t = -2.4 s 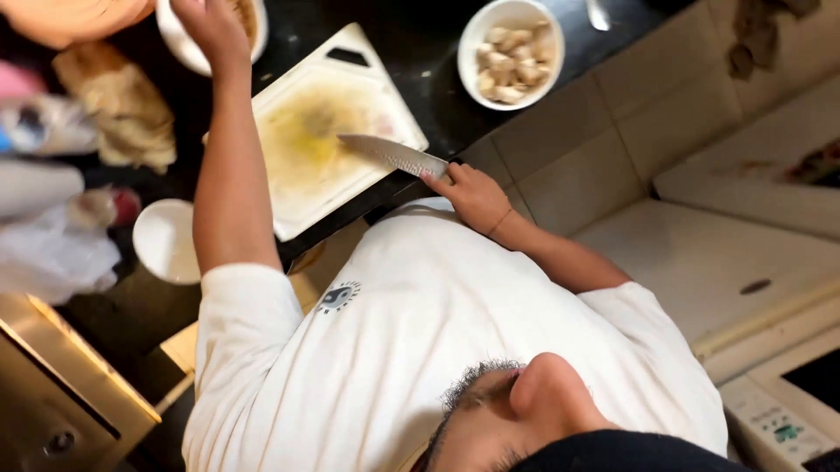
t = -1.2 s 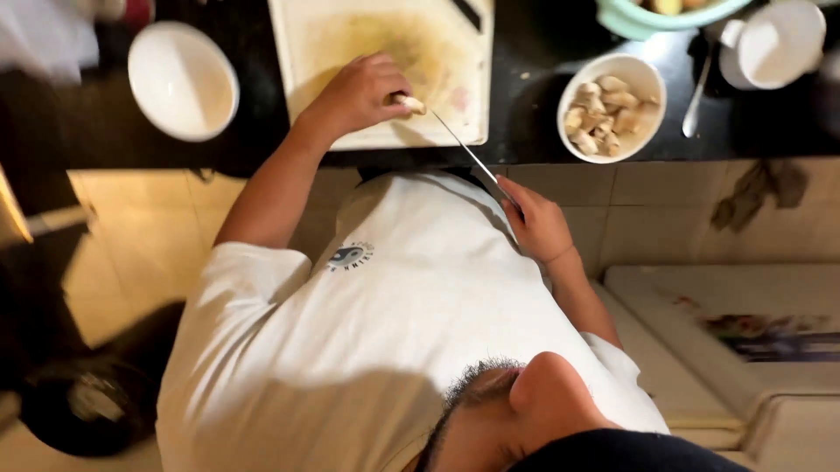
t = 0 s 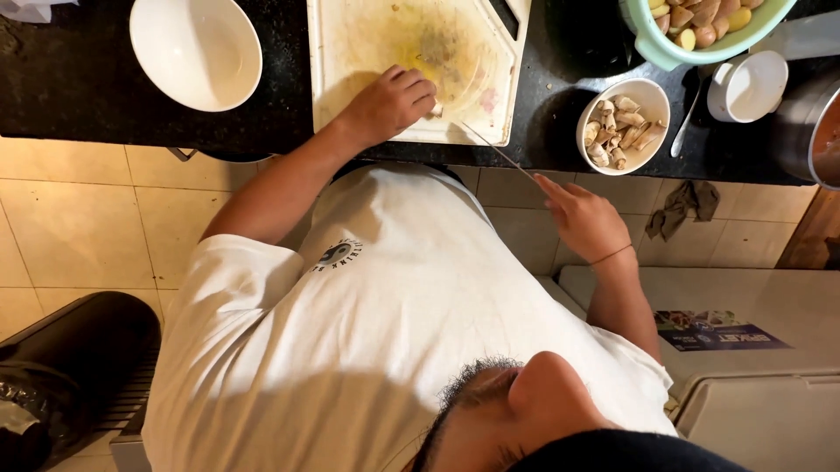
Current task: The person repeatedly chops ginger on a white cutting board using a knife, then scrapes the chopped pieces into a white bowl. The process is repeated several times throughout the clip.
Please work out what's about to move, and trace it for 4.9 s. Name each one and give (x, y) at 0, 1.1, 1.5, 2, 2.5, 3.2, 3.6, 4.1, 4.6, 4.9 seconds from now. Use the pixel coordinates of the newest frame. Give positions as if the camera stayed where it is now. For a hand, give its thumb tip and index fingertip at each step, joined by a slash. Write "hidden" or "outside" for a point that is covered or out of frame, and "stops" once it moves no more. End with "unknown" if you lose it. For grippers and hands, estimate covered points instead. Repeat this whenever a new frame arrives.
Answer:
large kitchen knife: (509, 160) (470, 138) (470, 138) (441, 82) (420, 51) (417, 52) (416, 66) (414, 58) (410, 65) (413, 67)
piece of peeled ginger: (434, 108) (425, 108) (424, 110) (421, 87) (423, 88) (415, 81) (411, 93) (408, 81) stops
left hand: (420, 106)/(429, 99) (412, 116)/(421, 101) (416, 114)/(418, 102) (417, 100)/(413, 92) (413, 99)/(414, 99) (410, 94)/(413, 88) (409, 97)/(411, 89) stops
right hand: (552, 203)/(534, 174) (501, 167)/(484, 143) (519, 177)/(490, 145) (476, 136)/(468, 104) (449, 101)/(454, 81) (439, 101)/(449, 90) (436, 113)/(444, 91) (435, 110)/(443, 102) stops

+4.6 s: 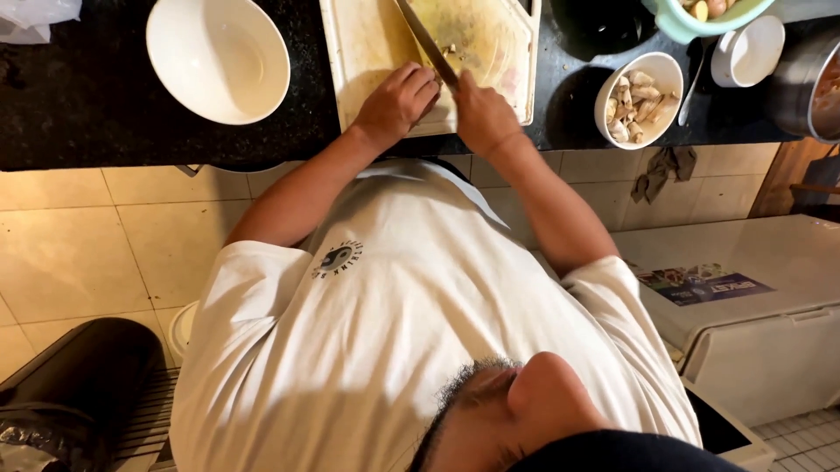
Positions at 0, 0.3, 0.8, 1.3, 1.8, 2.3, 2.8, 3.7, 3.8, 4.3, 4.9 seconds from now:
large kitchen knife: (433, 54) (437, 56) (426, 51) (428, 57) (431, 56) (417, 50) (424, 60) (412, 55) (422, 68) (431, 64) (517, 107)
piece of peeled ginger: (437, 81) (436, 78) (440, 86) (438, 82) (436, 68) (438, 56) (438, 61) (438, 58) (440, 59) (442, 65) (448, 71)
left hand: (432, 84)/(436, 81) (433, 86)/(435, 81) (435, 88)/(433, 84) (427, 89)/(425, 89) (427, 84)/(424, 84) (426, 83)/(426, 84) (424, 85)/(428, 82) (417, 87)/(421, 87) (418, 88)/(424, 89) (427, 101)/(433, 97) (445, 102)/(425, 41)
right hand: (460, 99)/(465, 87) (460, 99)/(466, 87) (451, 94)/(456, 79) (453, 101)/(459, 87) (454, 100)/(457, 87) (452, 103)/(449, 79) (450, 109)/(456, 88) (449, 106)/(450, 83) (455, 112)/(460, 97) (468, 112)/(474, 100) (549, 149)/(539, 123)

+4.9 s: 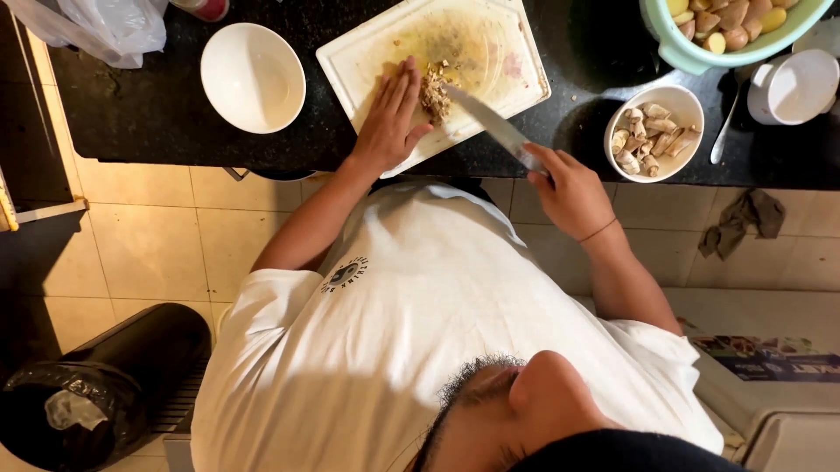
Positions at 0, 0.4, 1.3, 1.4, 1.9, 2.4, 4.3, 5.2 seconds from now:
large kitchen knife: (499, 128) (458, 108) (447, 86) (448, 90) (524, 108) (508, 120) (530, 157) (568, 154)
piece of peeled ginger: (434, 94) (436, 109) (439, 69) (438, 58) (436, 11) hidden hidden hidden
left hand: (435, 123)/(418, 69) (428, 114)/(417, 61) (445, 67)/(433, 36) (430, 50)/(429, 27) outside outside (593, 1)/(614, 2) (545, 73)/(568, 46)
right hand: (530, 170)/(521, 144) (491, 162)/(479, 136) (456, 151)/(455, 119) (458, 154)/(459, 117) (525, 164)/(532, 132) (529, 157)/(524, 130) (534, 207)/(535, 184) (575, 207)/(579, 182)

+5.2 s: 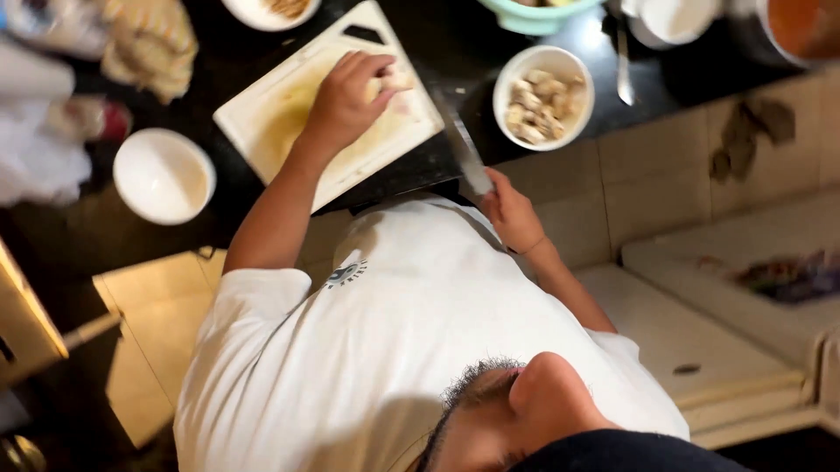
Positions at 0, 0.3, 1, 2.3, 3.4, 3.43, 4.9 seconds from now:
large kitchen knife: (465, 149) (411, 131) (353, 156) (370, 163) (351, 155) (358, 156) (320, 127)
piece of peeled ginger: (386, 85) (319, 142) (311, 152) stops
left hand: (391, 90)/(394, 61) (322, 148)/(314, 127) (310, 155)/(306, 149) (314, 162)/(310, 153) (317, 162)/(313, 151) (318, 162)/(313, 151) (316, 161)/(316, 157)
right hand: (489, 197)/(487, 171) (432, 167)/(430, 143) (415, 168)/(376, 159) (434, 173)/(397, 163) (414, 159)/(367, 152) (423, 159)/(378, 151) (353, 155)/(359, 144)

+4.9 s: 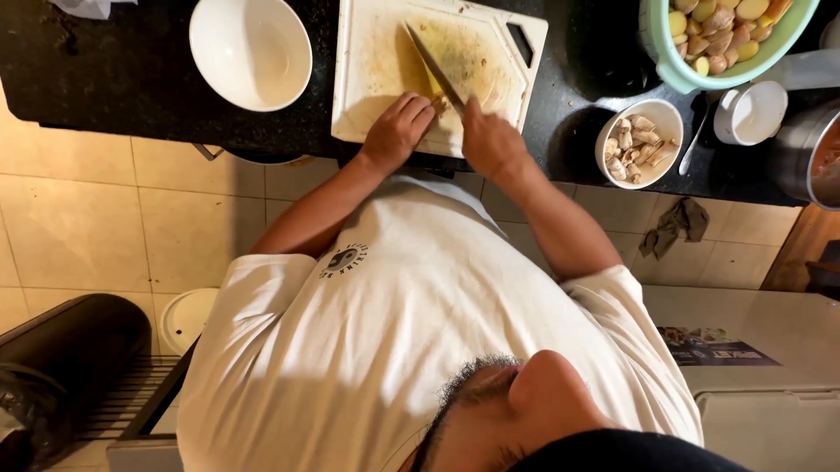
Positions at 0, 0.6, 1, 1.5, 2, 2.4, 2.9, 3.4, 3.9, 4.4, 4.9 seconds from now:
large kitchen knife: (444, 81) (442, 83) (429, 69) (438, 90) (434, 82) (422, 71) (421, 78) (419, 71) (418, 84) (418, 84) (405, 78)
right hand: (465, 124)/(471, 116) (461, 127)/(469, 109) (448, 121)/(456, 111) (457, 136)/(466, 116) (452, 131)/(460, 121) (445, 131)/(449, 111) (441, 133)/(449, 120) (438, 125)/(448, 113) (450, 138)/(451, 114) (445, 133)/(451, 116) (438, 133)/(442, 119)

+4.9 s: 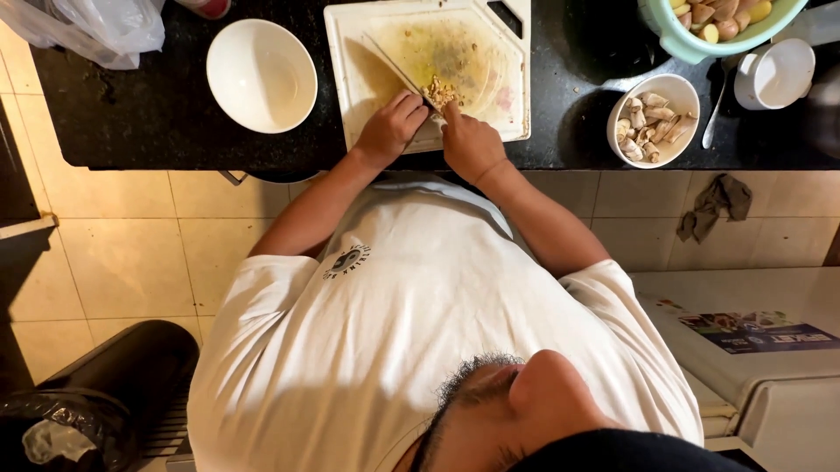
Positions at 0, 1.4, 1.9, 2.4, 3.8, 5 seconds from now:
large kitchen knife: (408, 83) (474, 128) (471, 136) (446, 106) (503, 117) (515, 142)
piece of peeled ginger: (438, 94) (432, 105) (445, 105) (440, 74) hidden hidden
left hand: (427, 111)/(424, 115) (430, 58)/(415, 11) (434, 74)/(416, 41) (450, 72)/(427, 36) (439, 64)/(421, 28) outside
right hand: (445, 132)/(448, 118) (506, 176)/(496, 151) (493, 174)/(487, 144) (448, 175)/(456, 145) (524, 162)/(515, 131) (521, 194)/(524, 168)

